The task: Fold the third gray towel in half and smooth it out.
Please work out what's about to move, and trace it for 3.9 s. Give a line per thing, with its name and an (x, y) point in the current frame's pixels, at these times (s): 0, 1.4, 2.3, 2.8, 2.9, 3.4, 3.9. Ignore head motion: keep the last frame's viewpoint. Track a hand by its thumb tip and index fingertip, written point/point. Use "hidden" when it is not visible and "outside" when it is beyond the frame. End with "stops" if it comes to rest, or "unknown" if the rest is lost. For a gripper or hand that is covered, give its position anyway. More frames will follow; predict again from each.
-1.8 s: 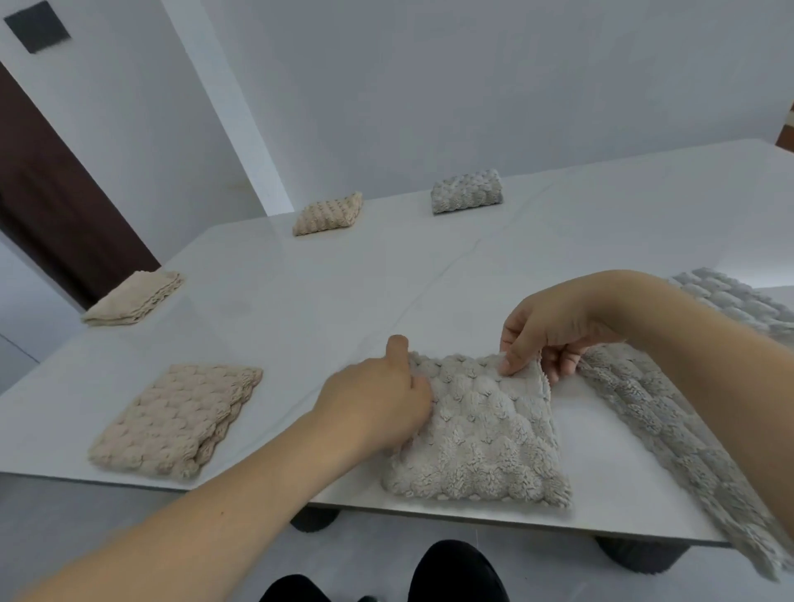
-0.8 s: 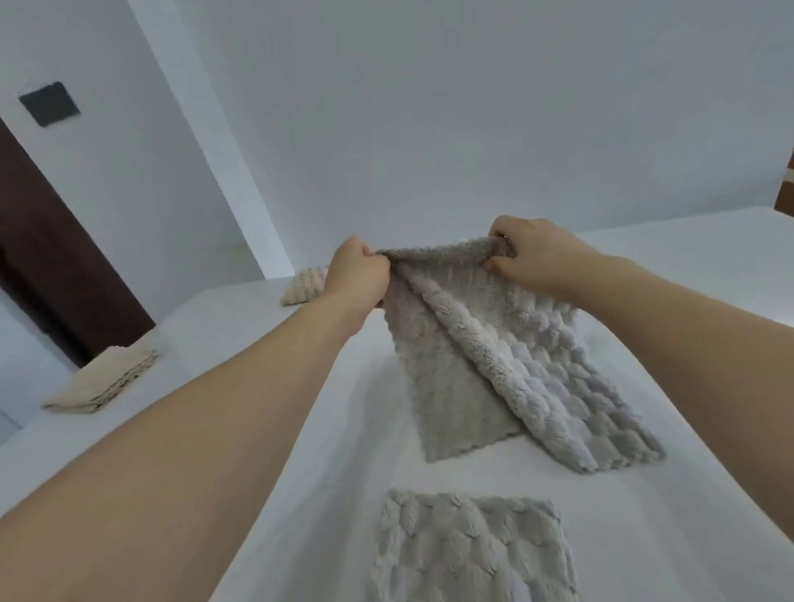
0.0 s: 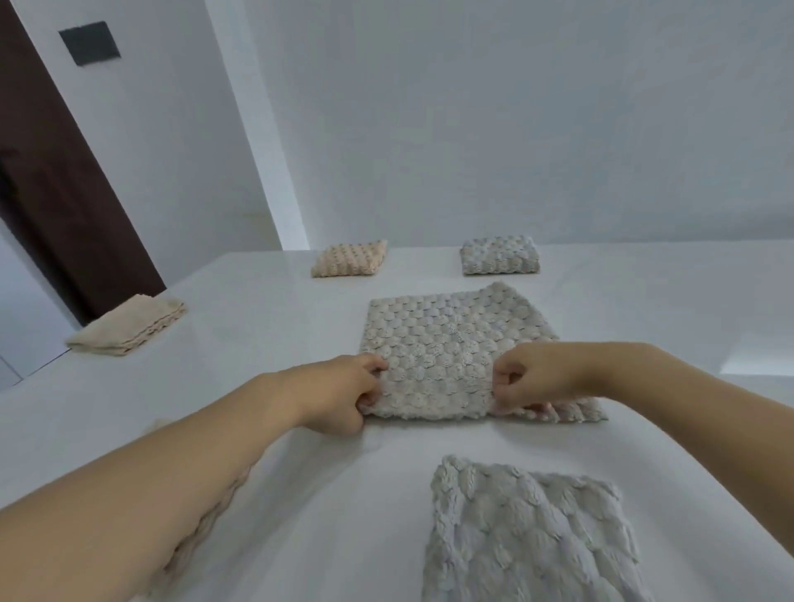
left hand: (354, 407)/(356, 413) (443, 309)/(437, 290) (443, 334)/(434, 311) (396, 337)/(387, 317) (420, 334)/(414, 316) (403, 368)/(392, 337) (373, 321)/(364, 295)
right hand: (496, 408)/(507, 408) (467, 308)/(467, 289) (472, 331)/(472, 307) (514, 322)/(520, 297) (490, 328)/(493, 302) (505, 352)/(511, 323) (497, 333)/(501, 307)

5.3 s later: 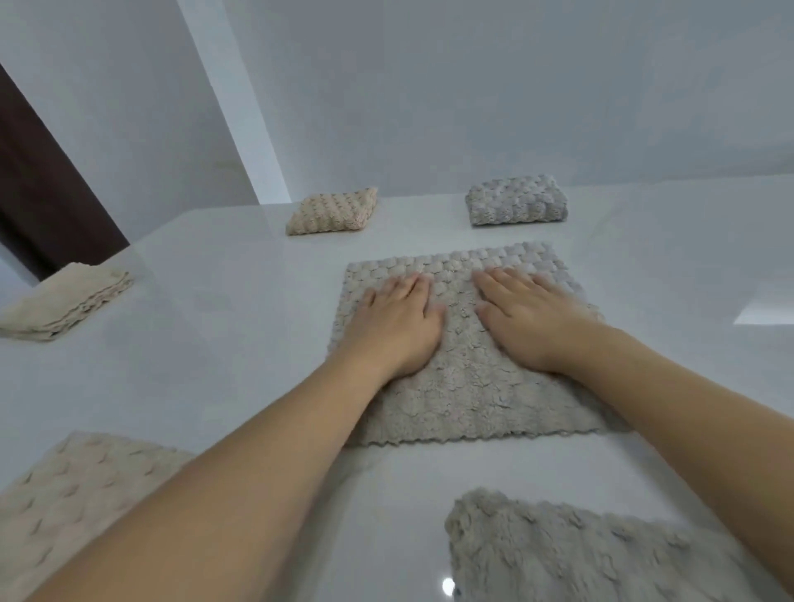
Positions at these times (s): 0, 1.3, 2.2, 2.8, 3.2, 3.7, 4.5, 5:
gray textured towel: (459, 344) (465, 343) (472, 334) (469, 319) stops
left hand: (443, 302)/(429, 273) (407, 410)/(409, 377) (385, 286)/(381, 302) (387, 273)/(381, 287) (386, 281)/(366, 286) (376, 271)/(367, 286) (368, 272)/(365, 284) (365, 274)/(368, 292)
right hand: (480, 297)/(478, 263) (513, 367)/(516, 320) (552, 277)/(568, 288) (521, 266)/(532, 273) (519, 279)/(528, 278) (523, 272)/(532, 266) (539, 253)/(536, 247) (544, 254)/(541, 234)

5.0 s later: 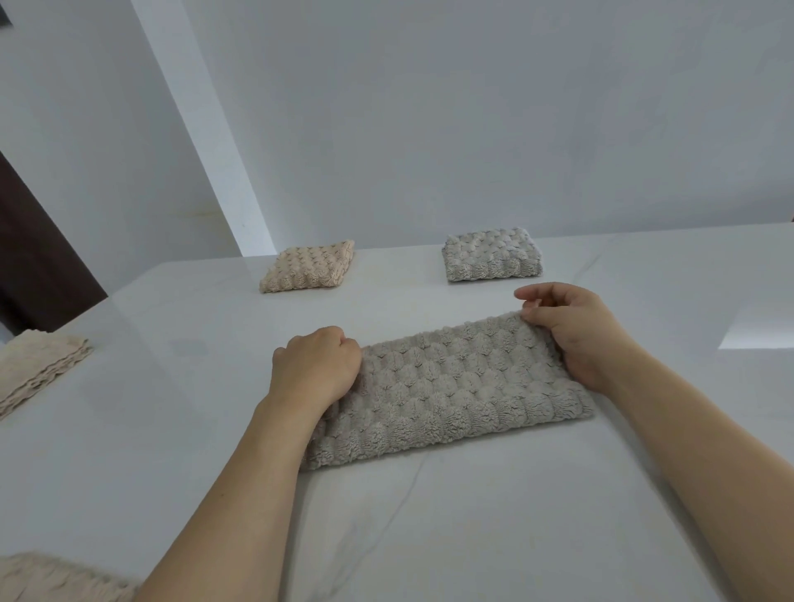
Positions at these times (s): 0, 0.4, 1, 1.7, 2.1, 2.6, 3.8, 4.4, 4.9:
gray textured towel: (444, 389) (447, 390) (451, 381) (444, 380) (444, 380) (444, 380) (432, 399) (436, 397) (436, 371)
left hand: (337, 342)/(341, 359) (342, 337)/(344, 356) (350, 331)/(347, 352) (411, 331)/(406, 327) (425, 354)/(408, 325) (405, 361)/(382, 329) (443, 543)/(460, 488) (428, 483)/(427, 501) (420, 325)/(415, 335)
right hand: (520, 318)/(515, 297) (509, 323)/(504, 327) (518, 308)/(534, 313) (447, 347)/(447, 315) (452, 348)/(450, 316) (471, 330)/(477, 299) (467, 357)/(458, 357) (451, 351)/(453, 333) (463, 333)/(475, 344)

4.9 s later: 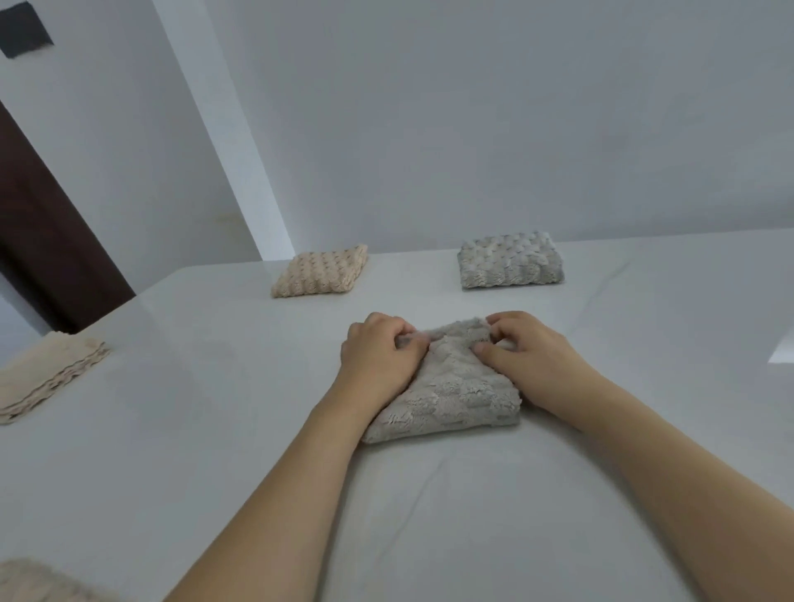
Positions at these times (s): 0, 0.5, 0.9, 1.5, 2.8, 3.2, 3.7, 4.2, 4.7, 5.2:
gray textured towel: (444, 385) (454, 395) (449, 393) (451, 395) (466, 378) (473, 382) (465, 383) (456, 368) (454, 374) (457, 379)
left hand: (428, 336)/(422, 346) (448, 336)/(432, 354) (438, 329)/(431, 342) (444, 343)/(442, 330) (423, 370)/(397, 389) (437, 378)/(422, 378) (385, 374)/(385, 361) (485, 428)/(468, 410) (471, 446)/(468, 416) (472, 469)/(477, 427)
right hand: (473, 345)/(487, 357) (489, 348)/(470, 333) (474, 339)/(474, 314) (472, 336)/(474, 324) (480, 324)/(516, 355) (481, 323)/(514, 355) (481, 325)/(510, 357) (485, 326)/(513, 364) stops

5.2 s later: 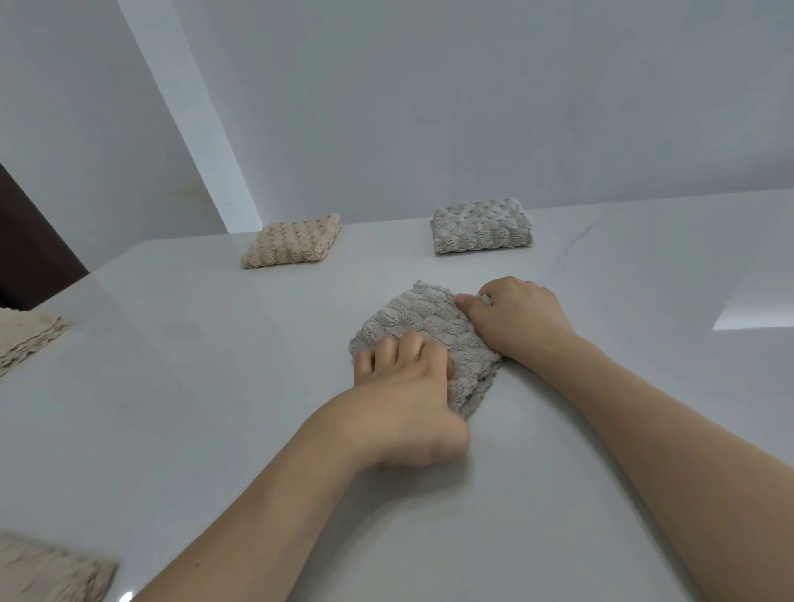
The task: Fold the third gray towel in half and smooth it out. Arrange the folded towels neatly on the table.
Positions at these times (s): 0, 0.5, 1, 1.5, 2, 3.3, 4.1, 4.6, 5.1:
gray textured towel: (432, 335) (435, 339) (455, 352) (433, 338) (431, 321) (455, 256) (615, 274) outside outside
left hand: (446, 412)/(451, 376) (452, 381)/(448, 374) (434, 299)/(426, 269) (422, 253)/(422, 286) (383, 261)/(373, 272) (396, 204)/(393, 229) (542, 228)/(545, 251) (736, 234)/(737, 261) outside
right hand: (459, 288)/(490, 322) (460, 287)/(490, 319) (463, 281)/(479, 305) (464, 257)/(475, 284) (459, 263)/(468, 268) (502, 190)/(504, 217) (656, 207)/(661, 236) outside outside

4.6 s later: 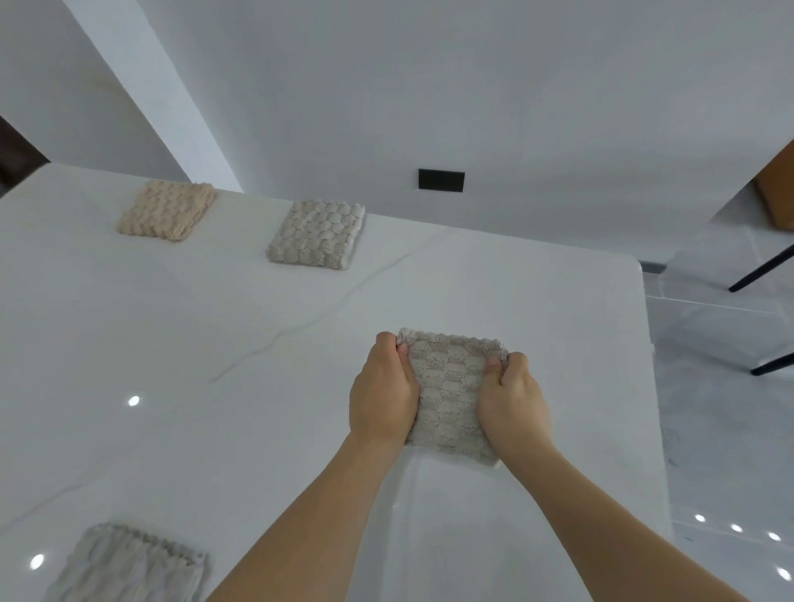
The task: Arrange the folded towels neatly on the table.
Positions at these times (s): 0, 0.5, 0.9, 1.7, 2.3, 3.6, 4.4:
gray textured towel: (449, 395) (541, 419) (545, 416) (541, 425) (538, 418) stops
left hand: (401, 341)/(399, 358) (528, 378)/(522, 385) (542, 377)/(530, 382) (497, 416)/(483, 404) (583, 435)/(517, 439) (566, 391)/(542, 353) (513, 330)/(474, 304)
right hand: (497, 354)/(496, 372) (630, 397)/(627, 411) (633, 393)/(635, 404) (602, 359)/(564, 336) (587, 385)/(544, 361) (632, 395)/(624, 353) (585, 319)/(565, 281)

